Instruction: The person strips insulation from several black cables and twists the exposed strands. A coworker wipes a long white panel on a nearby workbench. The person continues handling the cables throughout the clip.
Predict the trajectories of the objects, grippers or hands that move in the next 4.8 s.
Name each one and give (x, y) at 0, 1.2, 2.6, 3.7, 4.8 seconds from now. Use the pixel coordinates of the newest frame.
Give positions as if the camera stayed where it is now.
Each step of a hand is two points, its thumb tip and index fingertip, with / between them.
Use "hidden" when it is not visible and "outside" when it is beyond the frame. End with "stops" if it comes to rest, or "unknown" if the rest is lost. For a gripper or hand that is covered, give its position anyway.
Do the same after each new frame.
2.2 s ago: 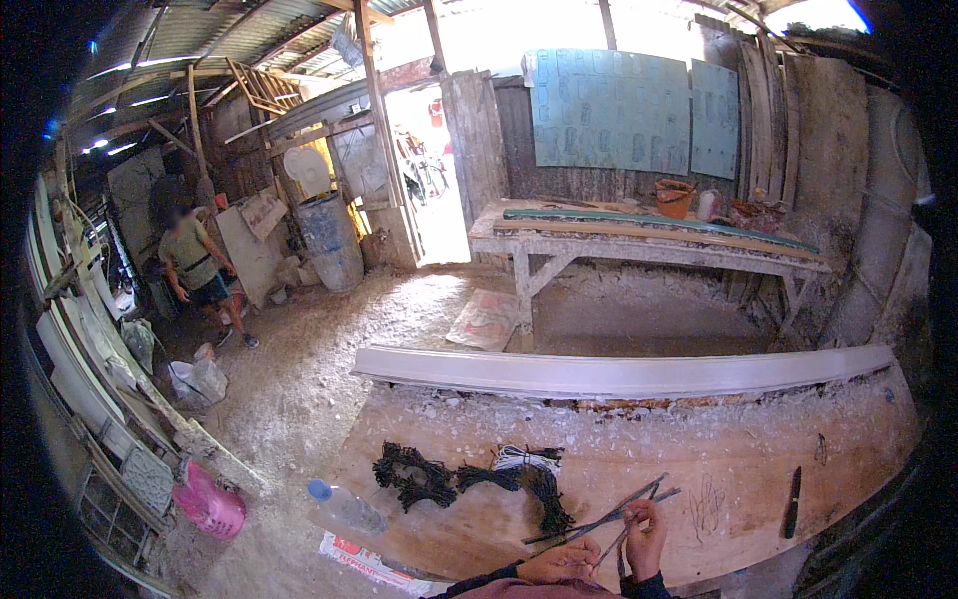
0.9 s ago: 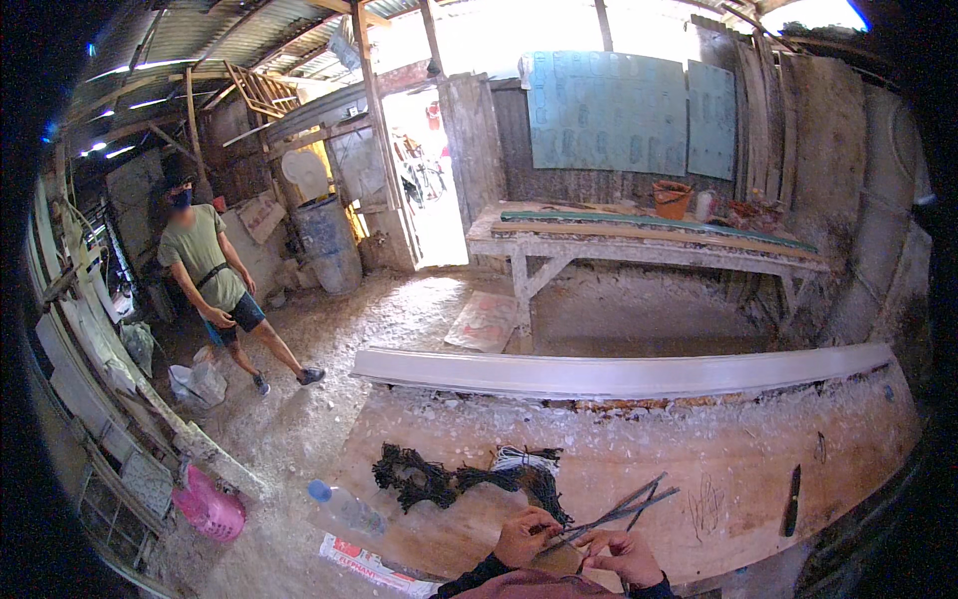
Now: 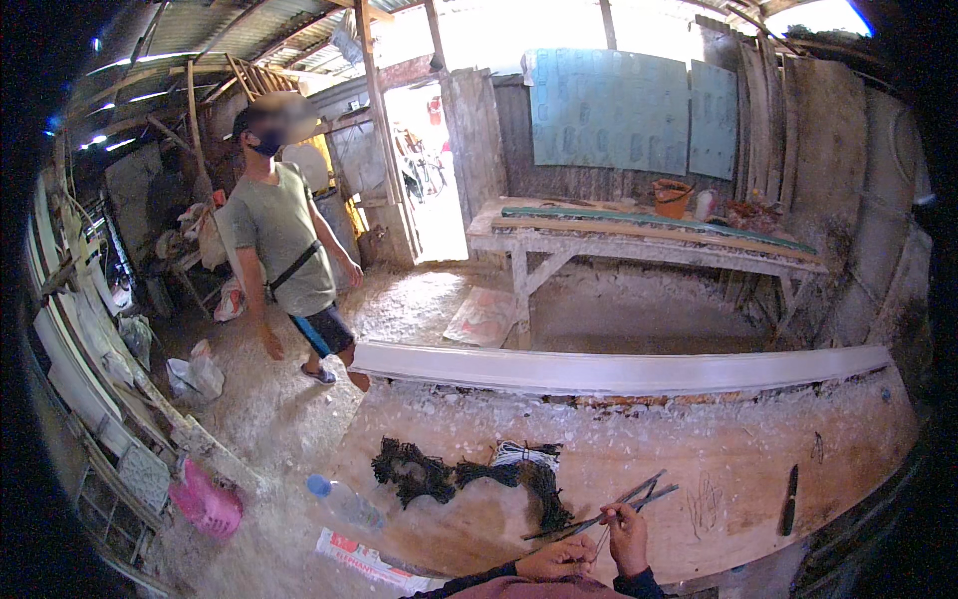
black cable: (614, 536) (612, 549) (621, 556) (586, 548) (616, 524)
left hand: (588, 570)/(588, 569) (523, 503)/(514, 500) (553, 541)/(558, 527) (568, 550)/(586, 536) (547, 538)/(553, 531)
right hand: (609, 513)/(604, 513) (571, 553)/(576, 555) (673, 534)/(676, 534) (599, 556)/(595, 551) (701, 529)/(695, 513)

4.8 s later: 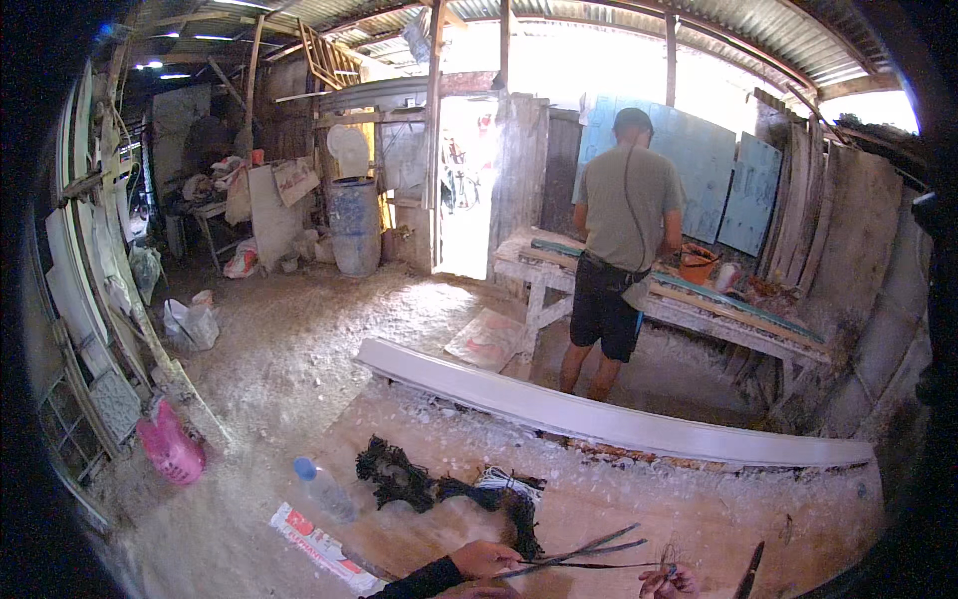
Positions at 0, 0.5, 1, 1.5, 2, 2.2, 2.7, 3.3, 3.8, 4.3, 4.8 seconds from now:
black cable: (587, 565) (551, 527) (539, 535) (535, 536) (530, 527) (527, 530) (518, 533) (534, 546) (547, 543) (542, 546) (535, 568)
left hand: (515, 566)/(521, 561) (538, 555)/(543, 559) (531, 558)/(532, 559) (533, 559)/(538, 561) (526, 549)/(531, 553) (524, 551)/(529, 553) (525, 551)/(527, 552) (531, 561)/(521, 559) (521, 565)/(518, 554) (526, 564)/(525, 556) (529, 570)/(531, 561)
right hand: (670, 582)/(666, 567) (553, 558)/(553, 561) (544, 563)/(546, 560) (545, 562)/(545, 560) (540, 566)/(542, 557) (536, 574)/(533, 560) (538, 563)/(536, 561) (539, 567)/(543, 566) (527, 578)/(527, 571) (534, 568)/(539, 568) (540, 566)/(539, 567)

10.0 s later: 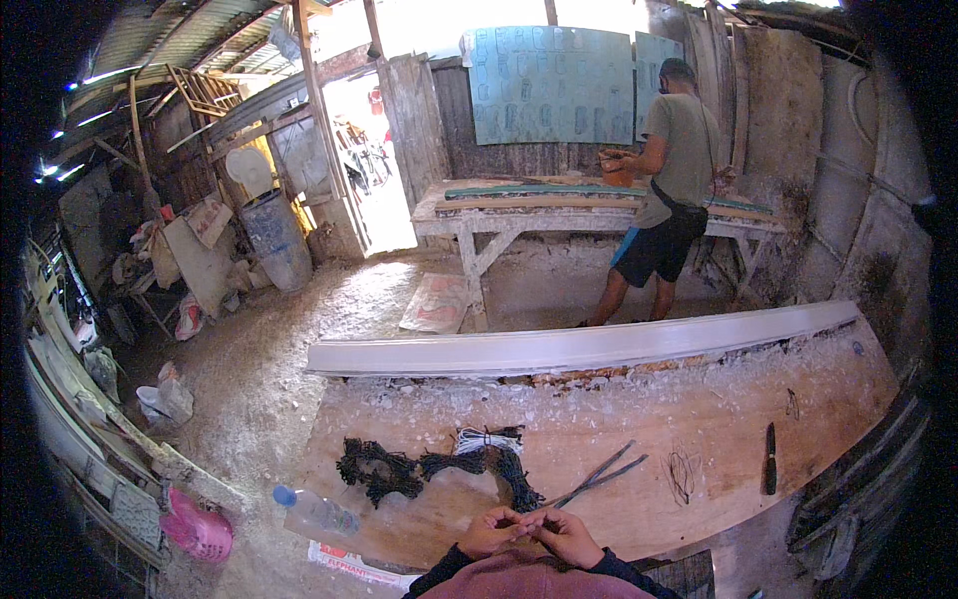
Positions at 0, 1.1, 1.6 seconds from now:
right hand: (534, 529)/(528, 527) (547, 525)/(552, 523) (535, 534)/(531, 527)

